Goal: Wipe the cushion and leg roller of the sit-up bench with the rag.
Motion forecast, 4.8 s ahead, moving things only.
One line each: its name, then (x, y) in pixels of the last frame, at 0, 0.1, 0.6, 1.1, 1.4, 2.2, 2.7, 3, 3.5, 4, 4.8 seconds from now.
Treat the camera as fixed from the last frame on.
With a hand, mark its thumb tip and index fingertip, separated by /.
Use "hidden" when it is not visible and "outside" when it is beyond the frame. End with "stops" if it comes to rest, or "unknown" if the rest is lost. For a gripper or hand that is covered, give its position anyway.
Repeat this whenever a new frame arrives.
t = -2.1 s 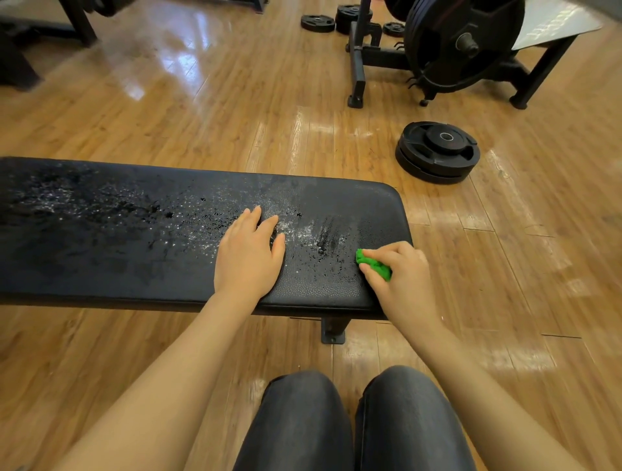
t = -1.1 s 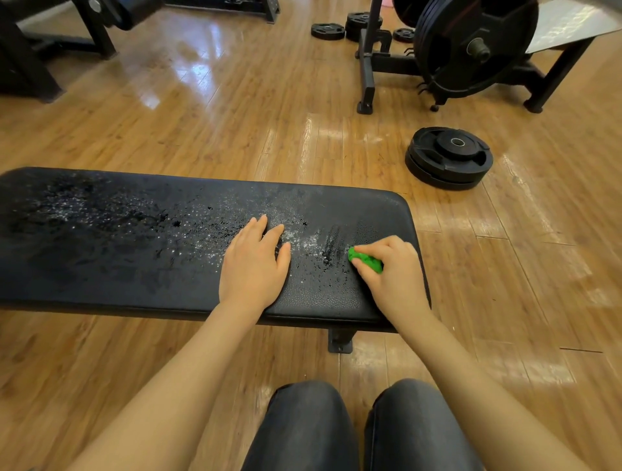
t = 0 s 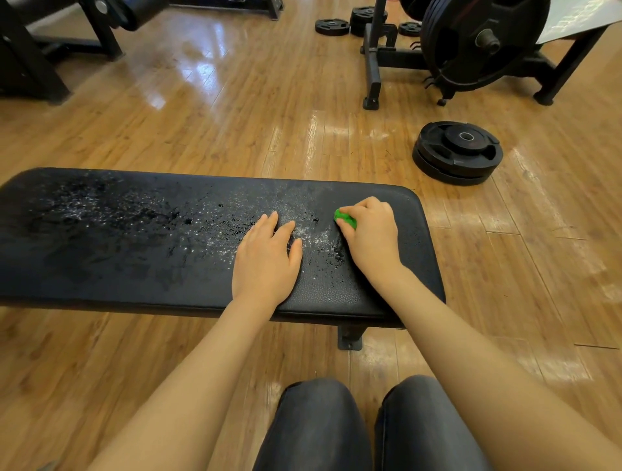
green and black rag: (346, 218) (345, 225) (341, 230) (340, 266) (334, 237) (335, 233) (340, 282) (320, 267) (389, 274) (354, 271) (309, 229)
left hand: (294, 239)/(287, 221) (294, 239)/(287, 221) (295, 239)/(287, 220) (296, 239)/(287, 220) (295, 239)/(287, 221) (295, 239)/(288, 220) (294, 240)/(288, 223) (288, 247)/(283, 229) stops
right hand: (341, 213)/(343, 204) (339, 220)/(341, 210) (331, 232)/(336, 213) (332, 269)/(327, 255) (327, 239)/(329, 226) (327, 233)/(330, 223) (334, 282)/(335, 267) (314, 271)/(315, 262) (385, 275)/(385, 263) (355, 272)/(356, 260) (295, 212)/(303, 203)

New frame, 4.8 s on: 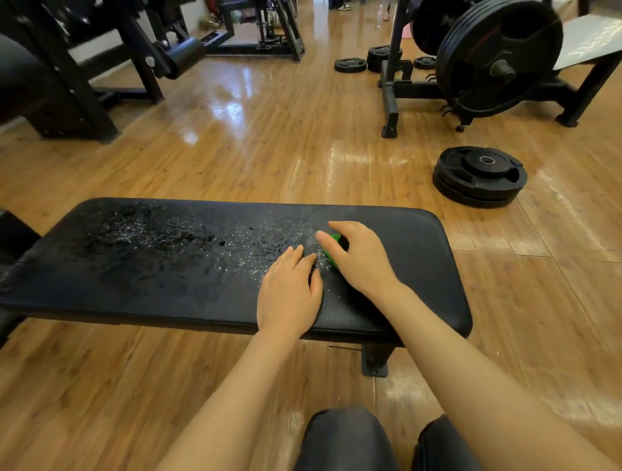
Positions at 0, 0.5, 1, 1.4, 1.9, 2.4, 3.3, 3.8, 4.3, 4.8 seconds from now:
green and black rag: (333, 250) (352, 257) (344, 242) (351, 214) (350, 221) (344, 210) (331, 212) (317, 235) (315, 215) (310, 207)
left hand: (314, 267)/(310, 251) (326, 250)/(317, 237) (346, 255)/(343, 235) (347, 225)/(350, 216) (354, 231)/(354, 216) (343, 215)/(344, 199) (329, 217)/(331, 206) (317, 246)/(322, 229) (316, 223)/(320, 211) (309, 209)/(309, 201)
right hand: (320, 234)/(327, 226) (382, 234)/(383, 222) (376, 236)/(377, 217) (369, 240)/(372, 222) (368, 240)/(370, 223) (368, 240)/(371, 223) (348, 238)/(348, 224) (345, 238)/(342, 223) stops

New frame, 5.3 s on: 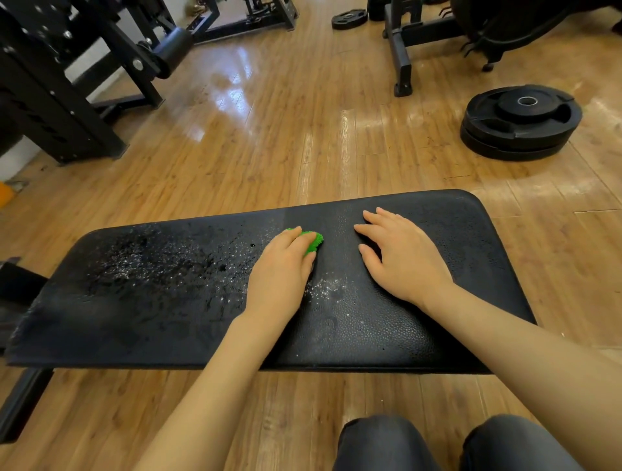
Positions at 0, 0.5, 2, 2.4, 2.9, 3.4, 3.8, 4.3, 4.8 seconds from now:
green and black rag: (311, 241) (303, 228) (304, 258) (306, 318) (314, 275) (324, 271) (326, 307) (330, 259) (346, 283)
left hand: (309, 253)/(312, 234) (303, 240)/(303, 223) (305, 272)/(306, 253) (312, 343)/(313, 318) (318, 297)/(320, 280) (329, 290)/(329, 275) (331, 332)/(331, 308) (334, 277)/(336, 262) (349, 301)/(350, 285)
right hand: (361, 243)/(356, 223) (361, 243)/(356, 223) (374, 268)/(368, 243) stops

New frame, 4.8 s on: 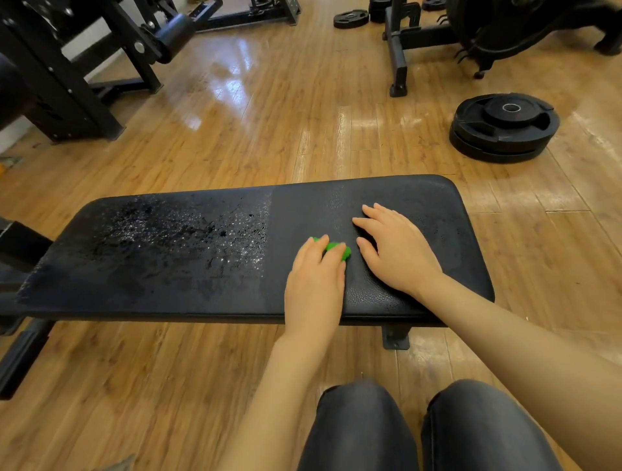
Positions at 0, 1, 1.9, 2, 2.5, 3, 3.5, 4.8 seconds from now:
green and black rag: (334, 249) (260, 202) (264, 226) (267, 207) (268, 206) (258, 193) (250, 227) (230, 187)
left hand: (337, 264)/(338, 251) (258, 207)/(260, 190) (262, 230)/(270, 218) (265, 209)/(272, 198) (264, 219)/(273, 209) (254, 198)/(260, 190) (245, 242)/(254, 230) (227, 190)/(233, 182)
right hand: (359, 236)/(355, 216) (303, 219)/(307, 207) (290, 219)/(291, 204) stops

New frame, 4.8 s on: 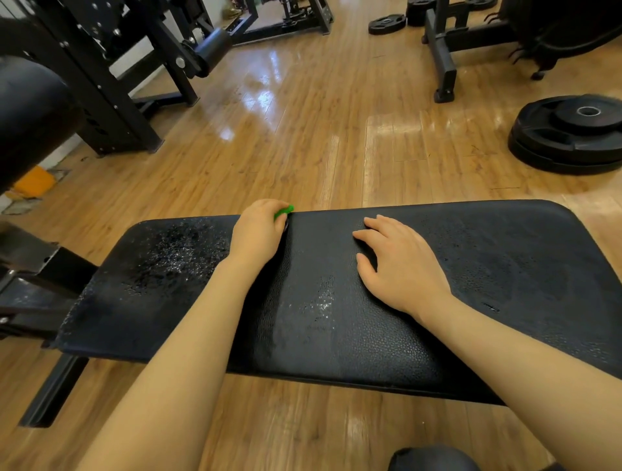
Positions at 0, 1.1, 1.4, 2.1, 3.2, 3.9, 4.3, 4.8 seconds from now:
green and black rag: (284, 211) (277, 250) (272, 269) (260, 332) (296, 289) (302, 294) (312, 299) (326, 272)
left hand: (281, 215)/(286, 205) (273, 263)/(280, 250) (272, 284)/(280, 271) (261, 358)/(269, 336) (295, 307)/(299, 289) (304, 313)/(307, 299) (315, 317)/(319, 306) (323, 284)/(326, 274)
right hand: (361, 256)/(358, 235) (362, 253)/(358, 232) (361, 253)/(358, 231) (362, 282)/(362, 254) stops

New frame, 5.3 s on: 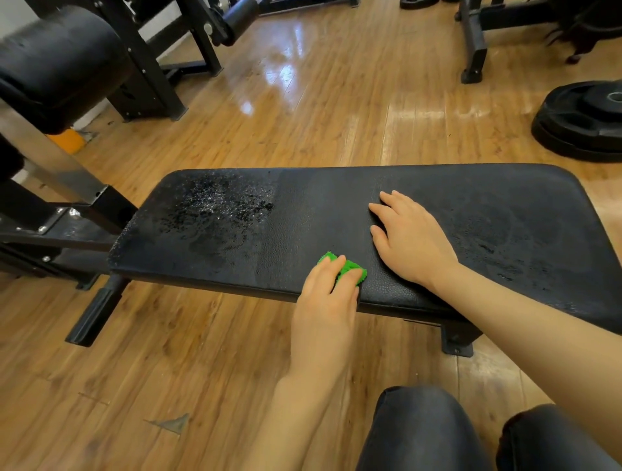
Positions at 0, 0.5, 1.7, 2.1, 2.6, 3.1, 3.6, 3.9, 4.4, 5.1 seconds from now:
green and black rag: (345, 268) (347, 266) (244, 166) (264, 163) (271, 176) (271, 175) (262, 197) (262, 178) (249, 201) (234, 210)
left hand: (349, 286)/(353, 273) (349, 282)/(354, 273) (251, 169)/(233, 133) (265, 167)/(262, 146) (271, 191)/(278, 179) (268, 186)/(278, 179) (260, 214)/(271, 196) (260, 195)/(268, 180) (247, 224)/(255, 199) (233, 225)/(243, 207)
right hand: (374, 224)/(373, 202) (374, 229)/(377, 207) (321, 178)/(321, 154) (300, 191)/(304, 172) stops

